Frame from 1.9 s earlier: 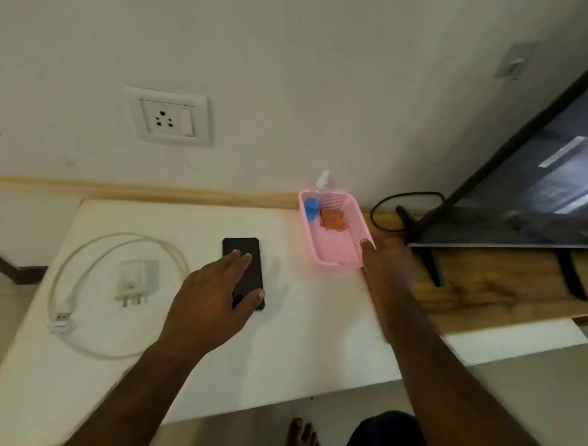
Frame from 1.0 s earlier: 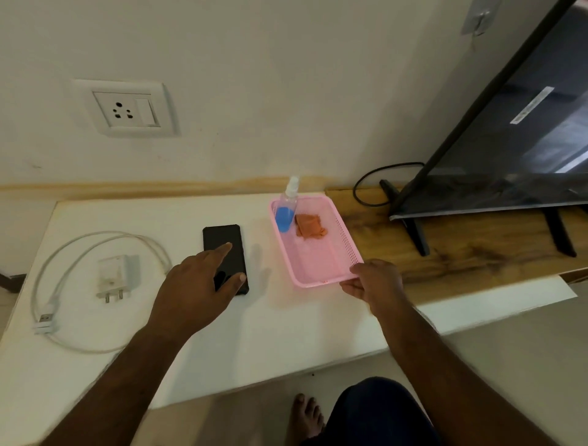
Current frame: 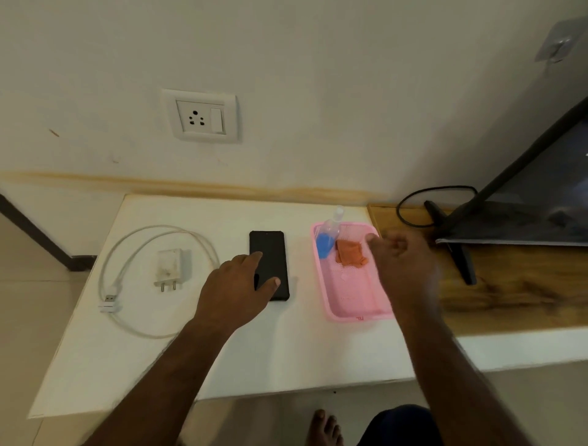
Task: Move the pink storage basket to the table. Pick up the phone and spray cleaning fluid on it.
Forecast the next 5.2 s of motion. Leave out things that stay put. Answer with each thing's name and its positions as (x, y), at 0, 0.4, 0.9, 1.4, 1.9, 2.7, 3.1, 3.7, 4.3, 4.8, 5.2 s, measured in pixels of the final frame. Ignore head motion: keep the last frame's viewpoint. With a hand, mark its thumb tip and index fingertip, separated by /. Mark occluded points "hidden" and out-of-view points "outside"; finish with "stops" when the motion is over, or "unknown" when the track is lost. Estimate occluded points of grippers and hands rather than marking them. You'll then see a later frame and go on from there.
spray bottle with blue liquid: (329, 235) (329, 234) (308, 223) (270, 253) (265, 256) (268, 256) (281, 251) (319, 229) (350, 231) (323, 252) (295, 279)
small clear bottle cap: (339, 213) (339, 214) (327, 192) (291, 221) (345, 209) hidden hidden hidden hidden hidden hidden
black smartphone: (270, 264) (270, 264) (270, 264) (270, 264) (270, 264) (270, 264) (270, 264) (270, 264) (266, 262) (249, 228) (240, 229)
left hand: (276, 274)/(257, 248) (273, 271)/(252, 242) (297, 265)/(266, 232) (277, 268)/(259, 247) (275, 272)/(262, 253) (277, 269)/(260, 248) (287, 263)/(279, 242) (274, 266)/(259, 245) (291, 267)/(251, 255) (273, 222)/(250, 225) (263, 216)/(255, 231)
right hand: (370, 235)/(382, 239) (319, 233)/(334, 222) (296, 222)/(314, 210) (286, 224)/(289, 219) (338, 208)/(338, 207) (343, 284)/(347, 263) (291, 249)/(299, 226) (310, 219)/(323, 200) (344, 215)/(358, 198) (297, 229)/(306, 228) (278, 248)/(262, 254)

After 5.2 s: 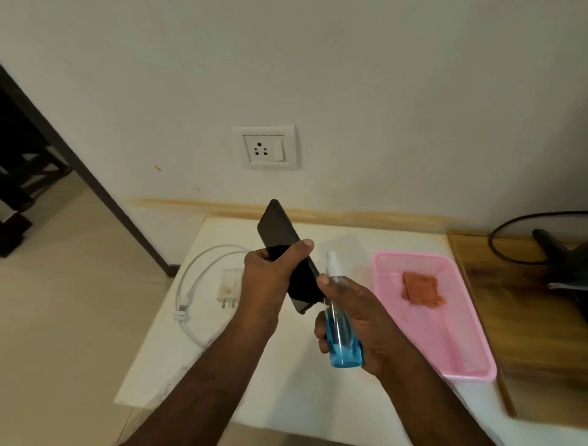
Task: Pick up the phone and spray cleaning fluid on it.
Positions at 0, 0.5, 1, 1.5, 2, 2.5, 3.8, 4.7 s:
spray bottle with blue liquid: (340, 317) (350, 302) (333, 327) (340, 307) (350, 292) (361, 293) (347, 279) (344, 284)
black smartphone: (289, 257) (300, 232) (275, 253) (268, 253) (274, 263) (280, 265) (297, 282) (279, 268)
left hand: (309, 245)/(304, 259) (266, 213)/(292, 224) (212, 214)/(301, 215) (233, 221)/(295, 224) (249, 225)/(303, 245) (259, 226)/(311, 252) (279, 241)/(328, 268) (255, 229)/(311, 253)
right hand: (320, 281)/(310, 284) (327, 279)/(313, 271) (326, 275)/(287, 284) (339, 263)/(314, 287) (359, 258)/(343, 241) (346, 260)/(362, 223) (320, 270)/(328, 233) (317, 279)/(323, 236)

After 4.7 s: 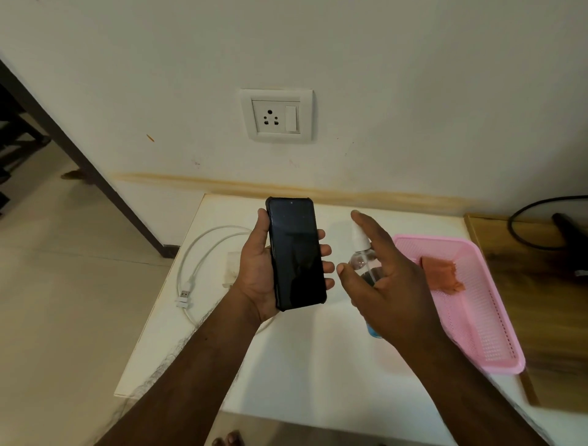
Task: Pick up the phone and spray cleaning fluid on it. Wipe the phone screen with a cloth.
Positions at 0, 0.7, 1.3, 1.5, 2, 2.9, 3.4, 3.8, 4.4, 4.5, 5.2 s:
spray bottle with blue liquid: (367, 271) (356, 278) (365, 274) (377, 269) (370, 262) (368, 279) (367, 284) stops
black smartphone: (297, 253) (280, 244) (274, 242) (275, 242) (287, 248) (297, 253) (299, 253) (304, 258) (302, 256) (301, 255) (296, 251)
orange cloth: (441, 275) (441, 275) (441, 275) (441, 275) (441, 275) (441, 275) (441, 275) (431, 266) (447, 254) (467, 241) (397, 210)
left hand: (269, 209)/(330, 237) (249, 206)/(310, 226) (243, 202)/(305, 222) (244, 201)/(306, 222) (261, 206)/(321, 231) (273, 211)/(330, 237) (274, 212)/(328, 235) (281, 216)/(336, 243) (278, 213)/(335, 240) (276, 212)/(334, 238) (269, 203)/(332, 232)
right hand: (342, 267)/(352, 218) (329, 280)/(334, 228) (338, 273)/(350, 224) (357, 258)/(377, 212) (359, 259)/(376, 239) (356, 283)/(374, 255) (462, 256)/(467, 240) (421, 267)/(431, 269) (456, 236)/(454, 257) (480, 226)/(477, 228) (401, 208)/(403, 198)

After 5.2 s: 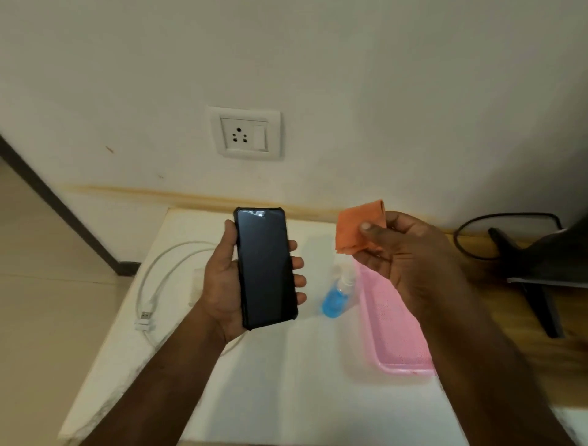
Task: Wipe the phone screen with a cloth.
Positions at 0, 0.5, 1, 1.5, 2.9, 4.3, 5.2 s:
black smartphone: (266, 267) (262, 272) (258, 270) (255, 266) (245, 263) (243, 261) (234, 259)
orange cloth: (360, 227) (281, 218) (266, 211) (274, 212) (255, 225) (265, 234) (252, 241)
left hand: (240, 219)/(301, 248) (229, 225)/(291, 241) (227, 223)/(279, 224) (218, 220)/(273, 220) (204, 220)/(264, 225) (204, 221)/(265, 228) (196, 218)/(261, 227)
right hand: (363, 225)/(366, 216) (284, 222)/(276, 202) (277, 230)/(264, 205) (283, 228)/(277, 204) (267, 250)/(256, 223) (276, 258)/(265, 230) (257, 268)/(249, 241)

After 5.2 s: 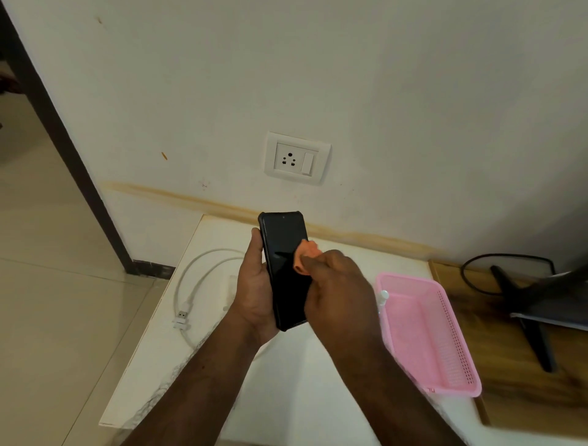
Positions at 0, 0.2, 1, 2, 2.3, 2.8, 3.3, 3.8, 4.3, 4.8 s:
black smartphone: (287, 270) (286, 269) (284, 267) (278, 265) (278, 265) (277, 264) (275, 263) (270, 262) (267, 261) (278, 255)
orange cloth: (306, 257) (296, 262) (307, 261) (297, 273) (301, 274) (308, 276) (309, 277) (302, 285) (307, 289) (280, 286)
left hand: (259, 231)/(311, 244) (259, 230)/(308, 242) (257, 229)/(307, 242) (254, 229)/(301, 237) (252, 229)/(304, 242) (250, 228)/(300, 235) (248, 228)/(296, 235) (243, 231)/(298, 239) (239, 231)/(296, 238) (251, 235)/(298, 241)
right hand: (308, 281)/(301, 256) (285, 292)/(286, 267) (317, 291)/(306, 268) (306, 311)/(294, 286) (320, 309)/(303, 282) (319, 306)/(308, 282) (316, 309)/(304, 283) (303, 324)/(297, 296) (302, 325)/(301, 296) (274, 301)/(274, 270)

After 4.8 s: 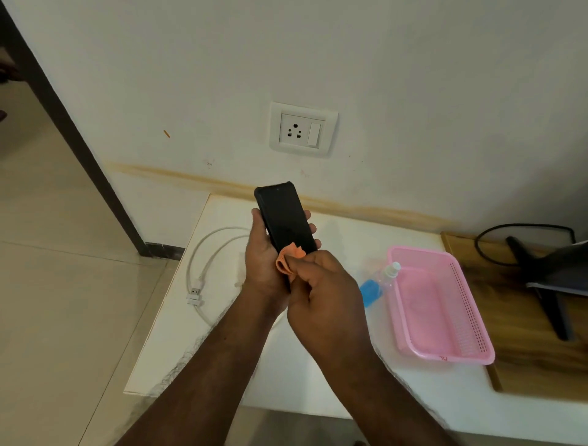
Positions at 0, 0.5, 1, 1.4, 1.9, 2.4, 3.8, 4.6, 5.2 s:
black smartphone: (287, 230) (302, 254) (308, 249) (296, 243) (295, 247) (283, 240) (300, 256) (299, 255) (320, 284)
orange cloth: (289, 259) (300, 195) (324, 191) (314, 216) (321, 253) (311, 288) (290, 214) (351, 292) (457, 269)
left hand: (258, 210)/(307, 215) (285, 214)/(322, 207) (279, 211)/(323, 218) (265, 209)/(312, 210) (259, 209)/(315, 225) (247, 207)/(308, 219) (279, 211)/(314, 214) (266, 218)/(318, 236) (303, 238)/(335, 266)
right hand: (285, 274)/(283, 244) (299, 215)/(296, 189) (330, 193)/(321, 187) (328, 233)/(308, 212) (332, 267)/(311, 249) (309, 291)/(303, 275) (302, 230)/(280, 214) (357, 289)/(350, 293) (469, 276)/(461, 257)

